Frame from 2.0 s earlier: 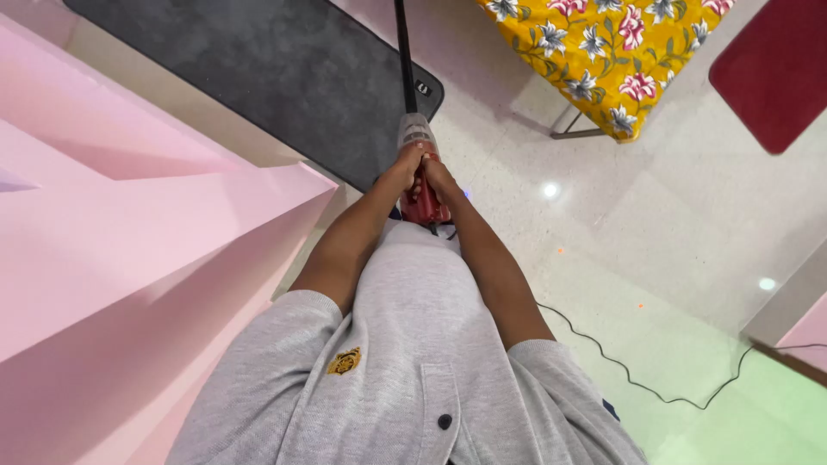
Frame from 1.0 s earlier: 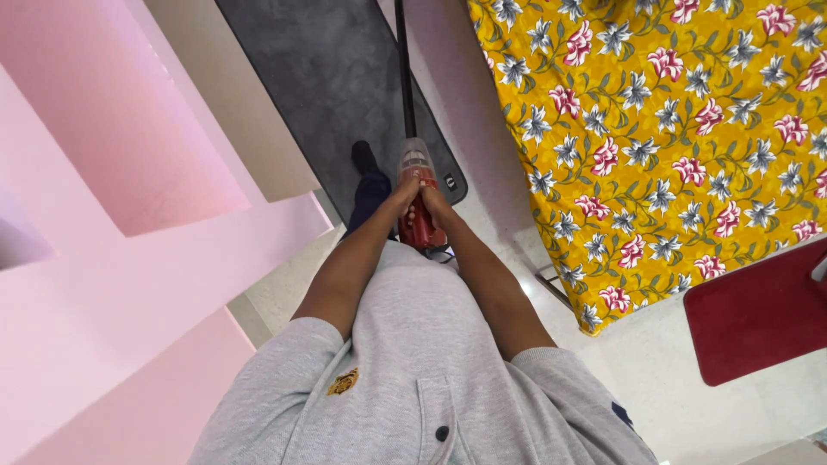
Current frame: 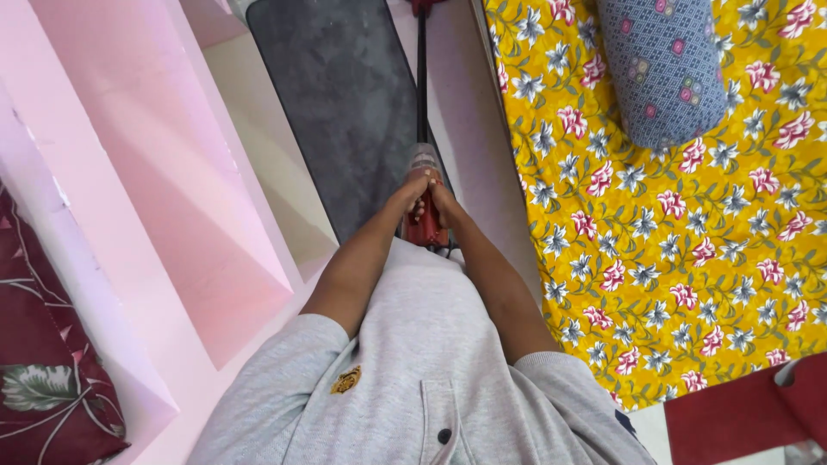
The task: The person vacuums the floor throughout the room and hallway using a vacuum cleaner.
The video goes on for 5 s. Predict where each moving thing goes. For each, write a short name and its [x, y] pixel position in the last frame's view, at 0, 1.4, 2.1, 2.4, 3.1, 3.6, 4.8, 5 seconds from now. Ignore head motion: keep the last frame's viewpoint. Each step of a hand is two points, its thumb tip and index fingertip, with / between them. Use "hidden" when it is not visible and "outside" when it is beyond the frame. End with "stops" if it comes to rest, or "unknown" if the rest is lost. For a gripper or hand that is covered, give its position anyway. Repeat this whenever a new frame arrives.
red and black corded stick vacuum cleaner: [424, 156] [441, 141] [466, 222] [472, 258] [475, 307] [481, 366] [412, 453] outside
left hand: [430, 167]/[430, 189] [449, 157]/[452, 181] [473, 235]/[469, 250] [479, 272]/[470, 285] [477, 314]/[473, 329] [479, 370]/[479, 378] outside outside
right hand: [431, 177]/[422, 196] [446, 167]/[431, 175] [465, 235]/[447, 245] [470, 276]/[452, 287] [469, 326]/[454, 332] [476, 378]/[461, 385] outside outside

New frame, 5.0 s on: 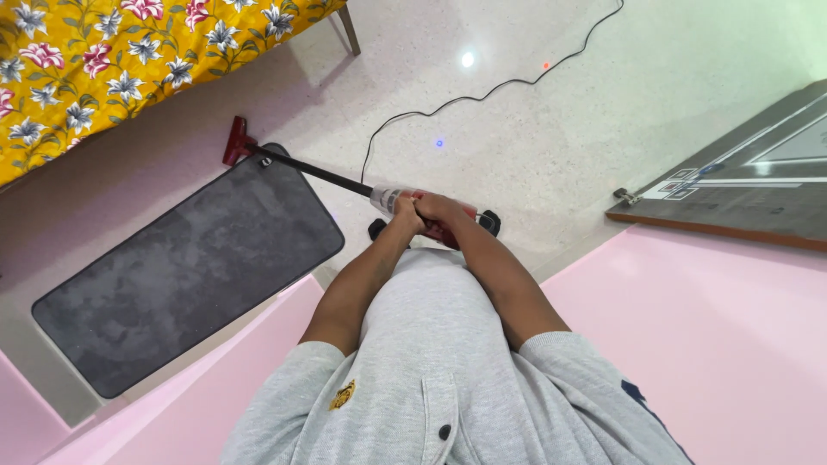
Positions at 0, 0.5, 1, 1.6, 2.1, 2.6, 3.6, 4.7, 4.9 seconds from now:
red and black corded stick vacuum cleaner: [385, 199] [476, 202] [560, 220] [573, 201] [555, 163] [521, 88] outside outside outside
left hand: [414, 196]/[426, 195] [510, 196]/[523, 200] [599, 230]/[614, 236] [600, 214]/[604, 228] [566, 178]/[583, 183] [531, 96]/[553, 104] outside outside outside
right hand: [412, 199]/[418, 217] [503, 201]/[511, 222] [602, 241]/[601, 251] [601, 215]/[597, 235] [578, 176]/[567, 186] [538, 100]/[527, 124] outside outside outside

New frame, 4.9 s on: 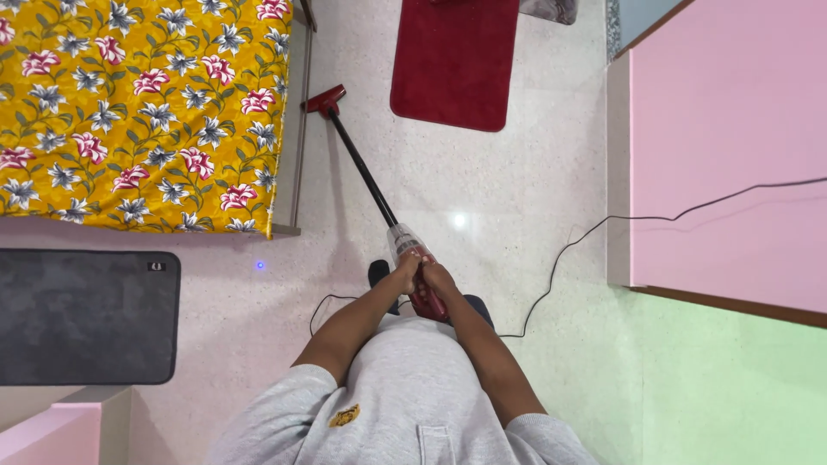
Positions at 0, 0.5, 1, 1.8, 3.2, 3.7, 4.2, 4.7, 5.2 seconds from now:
red and black corded stick vacuum cleaner: [403, 239] [457, 203] [494, 178] [517, 129] [509, 139] [517, 118] [565, 84] [558, 76] [501, 97]
left hand: [420, 252]/[432, 263] [477, 210]/[489, 217] [514, 177]/[528, 188] [535, 128]/[546, 131] [529, 131]/[542, 128] [542, 106]/[551, 106] [589, 73]/[600, 73] [579, 67]/[593, 59] [519, 88]/[528, 81]
right hand: [425, 254]/[417, 277] [479, 209]/[476, 231] [516, 183]/[517, 206] [543, 127]/[557, 149] [539, 125]/[552, 139] [552, 101]/[568, 116] [611, 56]/[630, 68] [603, 51]/[622, 64] [534, 74]/[550, 86]

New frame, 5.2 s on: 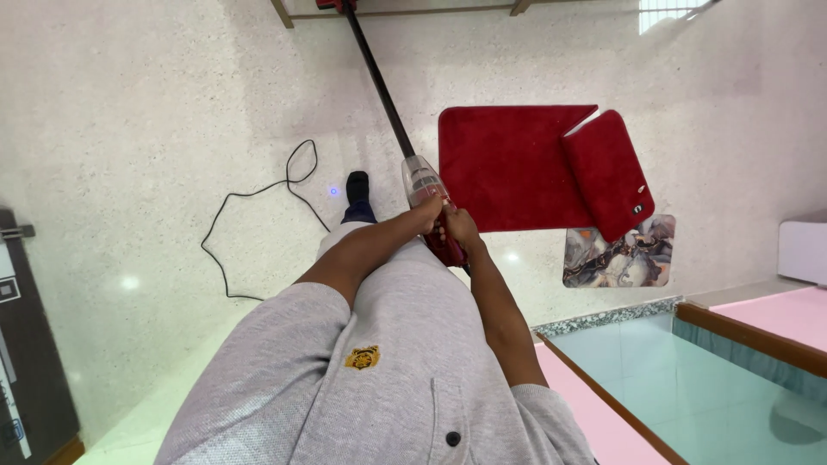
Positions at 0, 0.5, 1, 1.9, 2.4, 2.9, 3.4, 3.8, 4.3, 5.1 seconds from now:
red and black corded stick vacuum cleaner: [421, 177] [395, 130] [411, 96] [473, 63] [421, 55] [409, 55] [449, 66] [438, 65] [396, 73] [428, 78]
left hand: [440, 198]/[450, 208] [413, 153]/[421, 166] [429, 119]/[436, 133] [478, 85]/[478, 106] [428, 77]/[433, 98] [419, 74]/[420, 91] [458, 90]/[455, 106] [444, 80]/[453, 90] [402, 89]/[407, 103] [438, 95]/[448, 113]
right hand: [446, 202]/[438, 224] [416, 149]/[408, 173] [433, 113]/[425, 135] [483, 84]/[466, 105] [432, 77]/[422, 103] [424, 76]/[412, 103] [461, 89]/[445, 112] [446, 86]/[434, 111] [407, 90]/[405, 113] [444, 102]/[439, 127]

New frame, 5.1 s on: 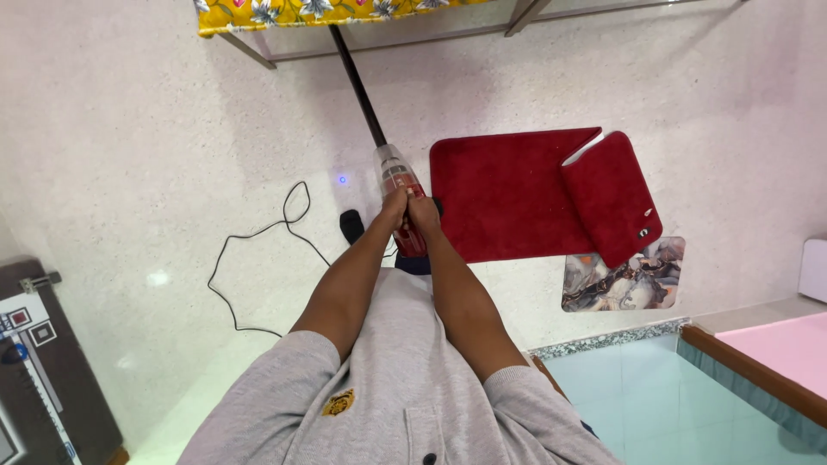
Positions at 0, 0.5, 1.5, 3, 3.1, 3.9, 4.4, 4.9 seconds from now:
red and black corded stick vacuum cleaner: [393, 164] [455, 164] [406, 201] [373, 303] [374, 300] [409, 258] [396, 260] [359, 309]
left hand: [403, 181]/[415, 197] [464, 184]/[466, 201] [402, 211]/[409, 215] [362, 326]/[362, 334] [363, 323]/[363, 330] [397, 276]/[383, 290] [377, 274]/[367, 285] [350, 317]/[341, 327]
right hand: [409, 189]/[407, 210] [464, 190]/[450, 211] [403, 230]/[398, 237] [347, 349]/[346, 344] [350, 344]/[351, 339] [386, 290]/[367, 290] [367, 286]/[350, 288] [330, 339]/[322, 335]

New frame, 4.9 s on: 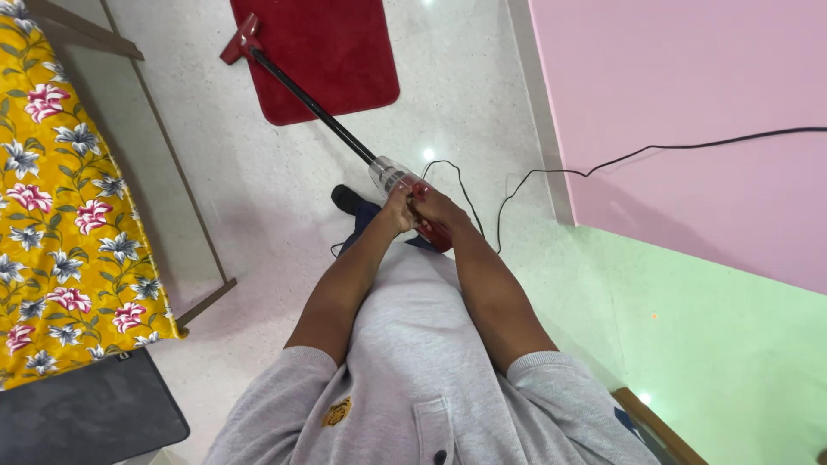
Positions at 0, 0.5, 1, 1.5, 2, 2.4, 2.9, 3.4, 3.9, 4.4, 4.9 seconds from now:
red and black corded stick vacuum cleaner: [389, 174] [396, 207] [376, 237] [348, 293] [362, 354] [384, 378] [401, 390] [407, 361] [392, 280] [390, 244] [436, 236]
left hand: [408, 185]/[423, 194] [412, 219]/[428, 226] [393, 243]/[412, 256] [369, 304]/[382, 308] [380, 352]/[390, 365] [401, 381]/[404, 393] [413, 400]/[413, 412] [419, 372]/[412, 382] [399, 294]/[401, 306] [397, 259]/[403, 271] [451, 253]/[451, 261]
right hand: [412, 202]/[414, 211] [417, 236]/[417, 239] [394, 265]/[396, 277] [363, 327]/[363, 339] [372, 387]/[369, 400] [393, 405]/[387, 418] [404, 416]/[393, 422] [411, 386]/[398, 397] [398, 309]/[382, 323] [397, 270]/[383, 292] [449, 258]/[436, 276]

